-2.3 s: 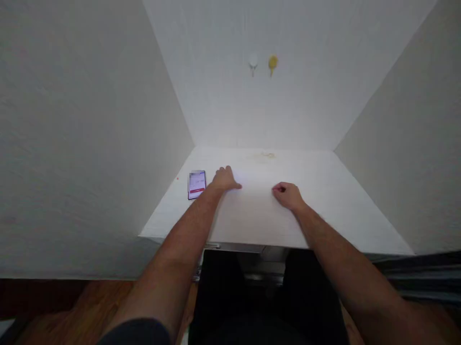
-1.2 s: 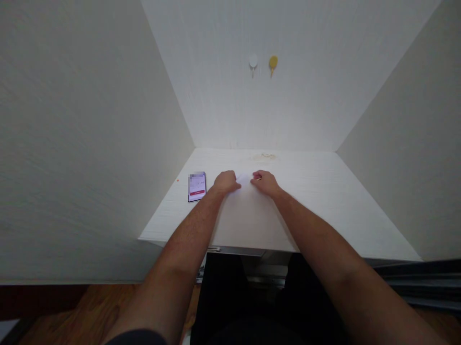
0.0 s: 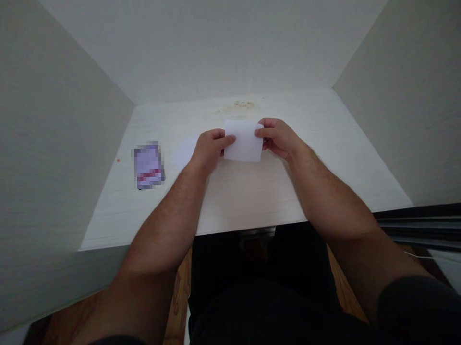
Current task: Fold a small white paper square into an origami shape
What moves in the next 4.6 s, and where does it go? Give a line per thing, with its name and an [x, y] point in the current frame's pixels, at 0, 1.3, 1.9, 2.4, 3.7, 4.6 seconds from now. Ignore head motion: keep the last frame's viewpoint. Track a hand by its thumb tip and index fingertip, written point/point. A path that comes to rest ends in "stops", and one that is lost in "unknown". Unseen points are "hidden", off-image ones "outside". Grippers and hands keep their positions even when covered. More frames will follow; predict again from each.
small white paper square: [243, 141] [232, 126] [238, 148] [235, 149] [237, 140] [236, 135]
left hand: [235, 139]/[230, 141] [225, 139]/[219, 140] [239, 145]/[235, 137] [237, 143]/[236, 146] [221, 138]/[222, 134] [225, 133]/[222, 136]
right hand: [253, 135]/[260, 132] [250, 130]/[252, 131] [244, 139]/[247, 141] [245, 138]/[248, 137] [252, 138]/[246, 132] [242, 136]/[247, 140]

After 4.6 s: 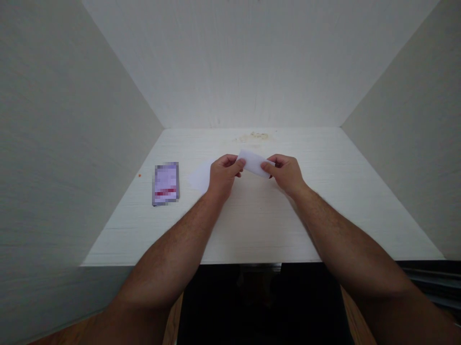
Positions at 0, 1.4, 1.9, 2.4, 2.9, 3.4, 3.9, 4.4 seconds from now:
small white paper square: [254, 163] [252, 165] [253, 166] [253, 166] [255, 171] [260, 173] [261, 181] [258, 182]
left hand: [246, 160]/[241, 162] [247, 161]/[244, 167] [247, 161]/[244, 166] [247, 161]/[244, 167] [250, 164]/[243, 171] [252, 163]/[247, 169] [255, 166]/[250, 172] [253, 166]/[249, 173]

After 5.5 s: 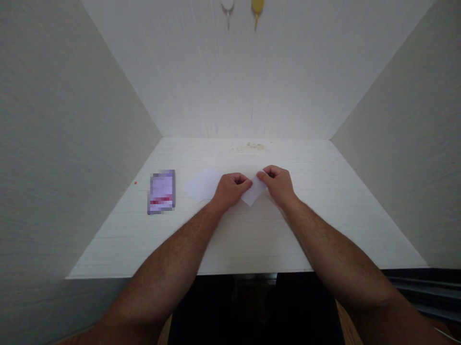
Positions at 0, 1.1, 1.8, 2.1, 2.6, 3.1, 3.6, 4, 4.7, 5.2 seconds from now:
small white paper square: [254, 189] [260, 179] [256, 187] [256, 186] [257, 183] [256, 178] [252, 192] [259, 182] [255, 181] [254, 185]
left hand: [253, 181]/[249, 187] [247, 182]/[246, 188] [253, 181]/[250, 185] [252, 180]/[249, 185] [248, 178]/[245, 183] [242, 172]/[241, 175] [254, 181]/[250, 184] [248, 178]/[246, 182] [240, 170]/[239, 177] [251, 180]/[248, 184]
right hand: [257, 173]/[260, 178] [269, 166]/[271, 170] [253, 178]/[257, 179] [257, 175]/[261, 177] [264, 170]/[268, 174] [266, 167]/[267, 171] [255, 178]/[258, 182] [266, 170]/[269, 173] [265, 170]/[267, 173] [259, 175]/[259, 177]

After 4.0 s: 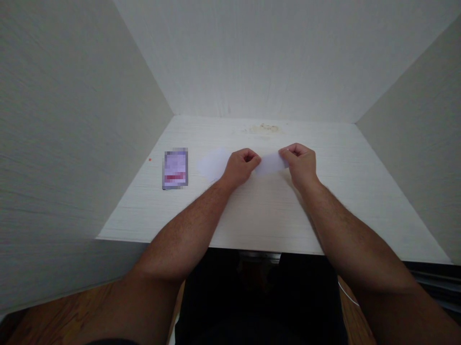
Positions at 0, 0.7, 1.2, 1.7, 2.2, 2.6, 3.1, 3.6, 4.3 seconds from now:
small white paper square: [271, 164] [267, 163] [265, 166] [264, 164] [262, 160] [264, 156] [260, 161] [257, 166] [258, 167]
left hand: [260, 159]/[258, 162] [252, 149]/[250, 158] [263, 161]/[259, 165] [263, 158]/[258, 162] [255, 152]/[249, 157] [252, 152]/[247, 155] [251, 151]/[245, 154] [256, 158]/[251, 158] [260, 158]/[259, 159]
right hand: [280, 150]/[283, 154] [278, 151]/[281, 154] [272, 156]/[272, 158] [269, 158]/[268, 161] [272, 153]/[277, 160] [275, 150]/[278, 157] [273, 152]/[272, 161] [265, 169]/[264, 165] [265, 161]/[267, 164]

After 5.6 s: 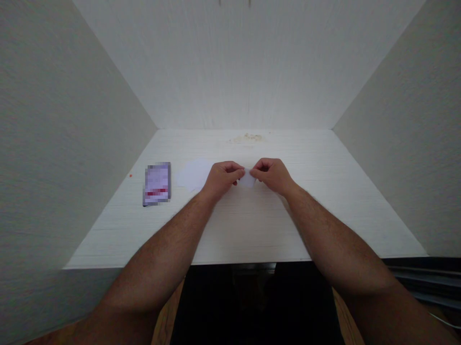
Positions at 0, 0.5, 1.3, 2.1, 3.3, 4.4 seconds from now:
left hand: [246, 172]/[244, 172] [242, 167]/[240, 170] [240, 164]/[239, 167] [239, 163]/[238, 166] [243, 166]/[240, 171] [243, 168]/[239, 173]

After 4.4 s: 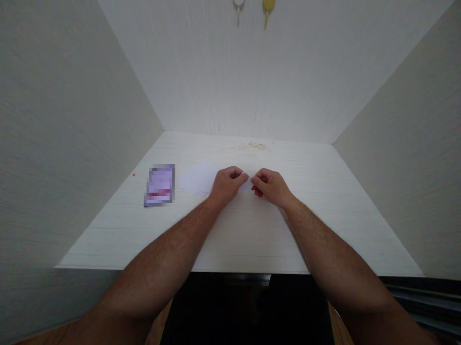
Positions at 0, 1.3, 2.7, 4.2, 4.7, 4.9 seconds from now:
left hand: [248, 175]/[243, 180] [249, 175]/[248, 180] [246, 169]/[248, 168] [247, 179]/[246, 183] stops
right hand: [251, 178]/[255, 183] [255, 184]/[258, 189] [246, 188]/[252, 171] [255, 176]/[257, 179] [253, 181]/[247, 176] [254, 183]/[249, 179]

